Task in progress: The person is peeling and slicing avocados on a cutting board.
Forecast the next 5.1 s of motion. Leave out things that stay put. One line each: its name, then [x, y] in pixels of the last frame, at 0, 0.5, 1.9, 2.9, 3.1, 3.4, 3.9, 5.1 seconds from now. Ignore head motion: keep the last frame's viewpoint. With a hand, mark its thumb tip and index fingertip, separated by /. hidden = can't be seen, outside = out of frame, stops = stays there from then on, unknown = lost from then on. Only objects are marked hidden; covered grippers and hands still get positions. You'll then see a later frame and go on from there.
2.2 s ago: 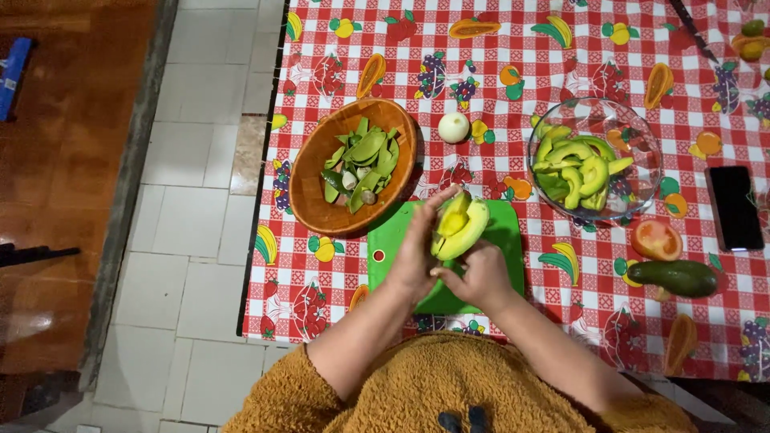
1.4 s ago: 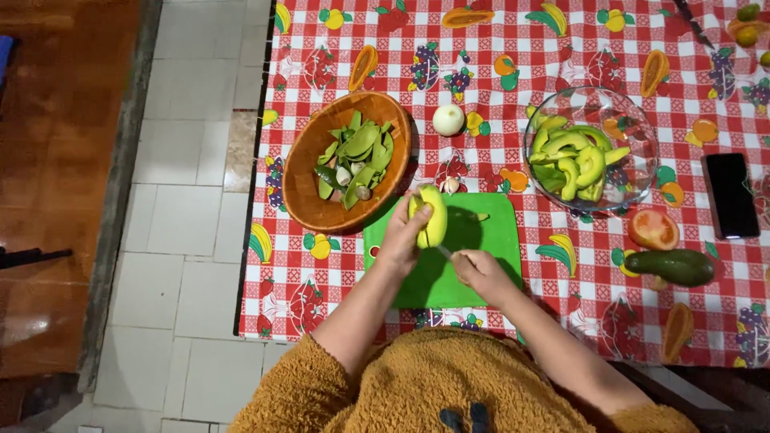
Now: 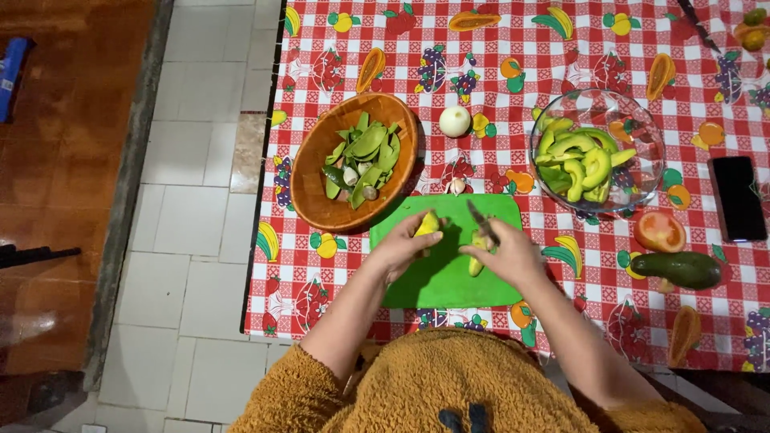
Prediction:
black-handled knife: [484, 225] [461, 231] [456, 238] [395, 169] [413, 185] [431, 187] [428, 199] [456, 238]
avocado wedge: [426, 227] [439, 249] [440, 230] [379, 203] [391, 203] [405, 205] [403, 198] [413, 219]
left hand: [440, 236]/[436, 210] [444, 282]/[458, 237] [456, 257]/[461, 205] [375, 224]/[382, 204] [387, 225]/[390, 201] [397, 225]/[401, 199] [407, 216]/[401, 187] [412, 214]/[418, 198]
right hand: [461, 253]/[484, 237] [444, 265]/[469, 241] [445, 247]/[472, 249] [401, 173]/[413, 187] [394, 214]/[398, 186] [409, 215]/[429, 195] [409, 217]/[420, 201] [440, 254]/[428, 242]

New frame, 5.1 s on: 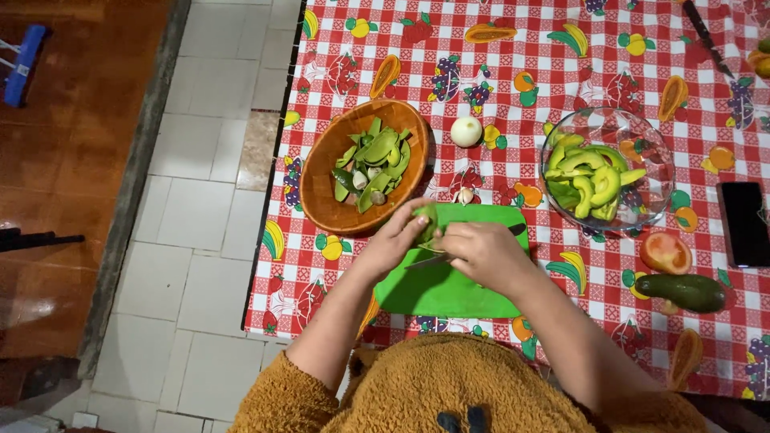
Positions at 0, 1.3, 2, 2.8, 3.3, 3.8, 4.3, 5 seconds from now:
black-handled knife: [467, 245] [627, 282] [431, 201] [492, 247] [489, 249] [475, 232] [474, 224] [476, 197]
avocado wedge: [425, 224] [590, 173] stops
avocado wedge: [486, 271] [486, 271] [464, 284] [447, 216] [454, 225] [452, 229] [462, 235] [416, 238]
strip of avocado peel: hidden [604, 254] [405, 196] hidden hidden hidden hidden hidden
left hand: [423, 219]/[430, 203] [541, 155]/[530, 146] [450, 287]/[452, 267] [438, 210]/[440, 197] [444, 217]/[450, 206] [446, 211]/[452, 203] [462, 231]/[468, 223] [424, 246]/[425, 234]
right hand: [450, 261]/[439, 248] [602, 271]/[620, 283] [416, 218]/[427, 199] [475, 220]/[465, 212] [472, 229]/[469, 220] [463, 231]/[470, 217] [466, 228]/[471, 211] [454, 161]/[459, 147]

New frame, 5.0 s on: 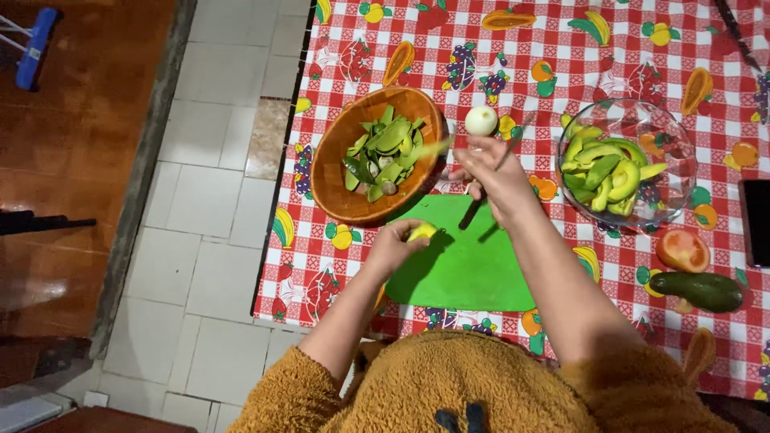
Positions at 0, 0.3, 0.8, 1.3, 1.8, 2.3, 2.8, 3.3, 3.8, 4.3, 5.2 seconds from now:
black-handled knife: [484, 192] [463, 201] [473, 222] [467, 219] [478, 214] [487, 226] [470, 182] [455, 143] [452, 221] [565, 225] [717, 284]
avocado wedge: [421, 232] [420, 225] [451, 221] [455, 219] [454, 215] [448, 219] [424, 211] [381, 206] [426, 199] [583, 175] [597, 152]
strip of avocado peel: [427, 152] [405, 120] stops
left hand: [429, 241]/[430, 228] [426, 233]/[421, 212] [447, 227]/[440, 214] [446, 226]/[440, 213] [447, 223]/[442, 209] [443, 226]/[439, 208] [422, 217]/[419, 201] [368, 195]/[386, 189] [392, 187]/[415, 177] [449, 199]/[469, 189] [437, 196]/[457, 182]
right hand: [463, 155]/[468, 141] [439, 216]/[448, 201] [452, 234]/[474, 232] [456, 227]/[472, 225] [457, 220]/[484, 221] [452, 227]/[475, 228] [444, 224]/[468, 233] [410, 143]/[444, 150] [422, 200]/[425, 195] [594, 169]/[579, 176] [682, 307]/[719, 277]

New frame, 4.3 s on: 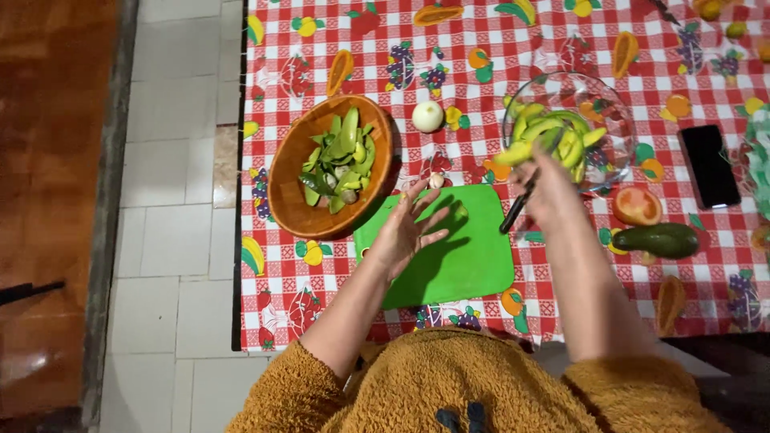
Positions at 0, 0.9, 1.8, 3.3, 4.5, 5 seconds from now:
black-handled knife: [523, 198] [672, 228] [507, 224] [438, 222] [391, 142] [405, 197]
avocado wedge: [525, 148] [532, 123] stops
dark green avocado with pit: [658, 239] [654, 235] [429, 214] [401, 218] [360, 220] [374, 214]
left hand: [405, 194]/[425, 180] [392, 192]/[412, 176] [439, 234]/[431, 200] [406, 234]/[387, 193] [388, 229]/[355, 199] [389, 228]/[359, 195]
right hand: [539, 140]/[528, 149] [645, 255]/[674, 221] [485, 246]/[491, 220] [416, 232]/[433, 224] [381, 176]/[414, 148] [386, 227]/[408, 196]

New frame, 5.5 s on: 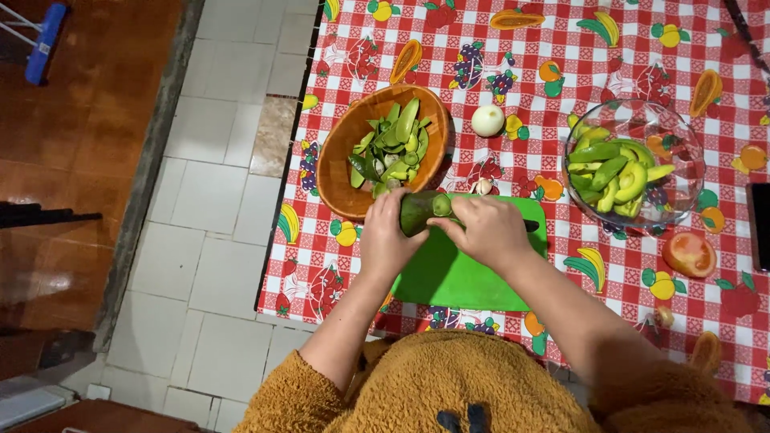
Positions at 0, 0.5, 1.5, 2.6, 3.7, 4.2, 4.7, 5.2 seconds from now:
black-handled knife: [475, 215] [499, 213] [424, 178] hidden hidden hidden [521, 224] [469, 232]
dark green avocado with pit: [422, 212] [425, 223] [406, 216] [437, 223] [409, 199] [438, 226] [443, 250] [436, 231]
left hand: [425, 230]/[404, 190] [438, 241]/[415, 203] [420, 238]/[409, 197] [447, 253]/[436, 215] [412, 213]/[403, 182] [412, 253]/[427, 184] [440, 282]/[443, 232] [441, 257]/[436, 214]
right hand: [431, 225]/[458, 210] [438, 238]/[467, 229] [433, 224]/[447, 179] [432, 276]/[456, 215] [420, 242]/[427, 224] [460, 251]/[485, 215] [474, 270]/[493, 233] [445, 256]/[469, 235]

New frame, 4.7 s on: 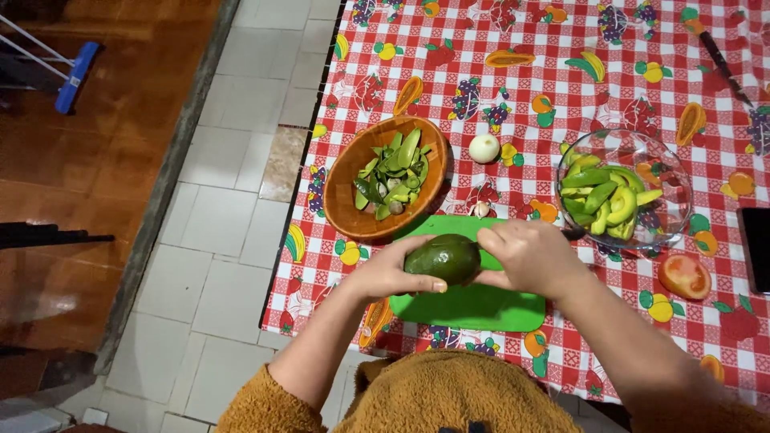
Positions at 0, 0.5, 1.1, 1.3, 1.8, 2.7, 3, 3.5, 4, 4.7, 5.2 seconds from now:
black-handled knife: [517, 236] [469, 243] [442, 235] hidden hidden [448, 195] [456, 199] [494, 243] [516, 257] [484, 241] [485, 250]
dark green avocado with pit: [443, 260] [436, 242] [416, 222] [411, 219] [394, 211] [423, 204] [437, 224] [432, 234] [439, 247] [446, 263] [455, 268]
avocado half without pit: hidden hidden hidden hidden hidden hidden hidden [475, 227] [497, 254] [494, 247] [494, 247]
left hand: [441, 290]/[443, 243] [441, 266]/[437, 227] [412, 227]/[397, 197] [422, 224]/[400, 192] [388, 204]/[377, 191] [407, 207]/[403, 180] [444, 227]/[428, 194] [405, 203]/[437, 206] [422, 211]/[442, 215] [451, 237]/[459, 228] [469, 296]/[471, 235]
right hand: [473, 279]/[491, 244] [445, 266]/[468, 246] [422, 245]/[449, 238] [420, 259]/[443, 226] [408, 246]/[440, 225] [425, 230]/[454, 180] [436, 246]/[458, 193] [489, 227]/[488, 193] [500, 238]/[497, 238] [469, 272]/[494, 242] [471, 280]/[493, 245]

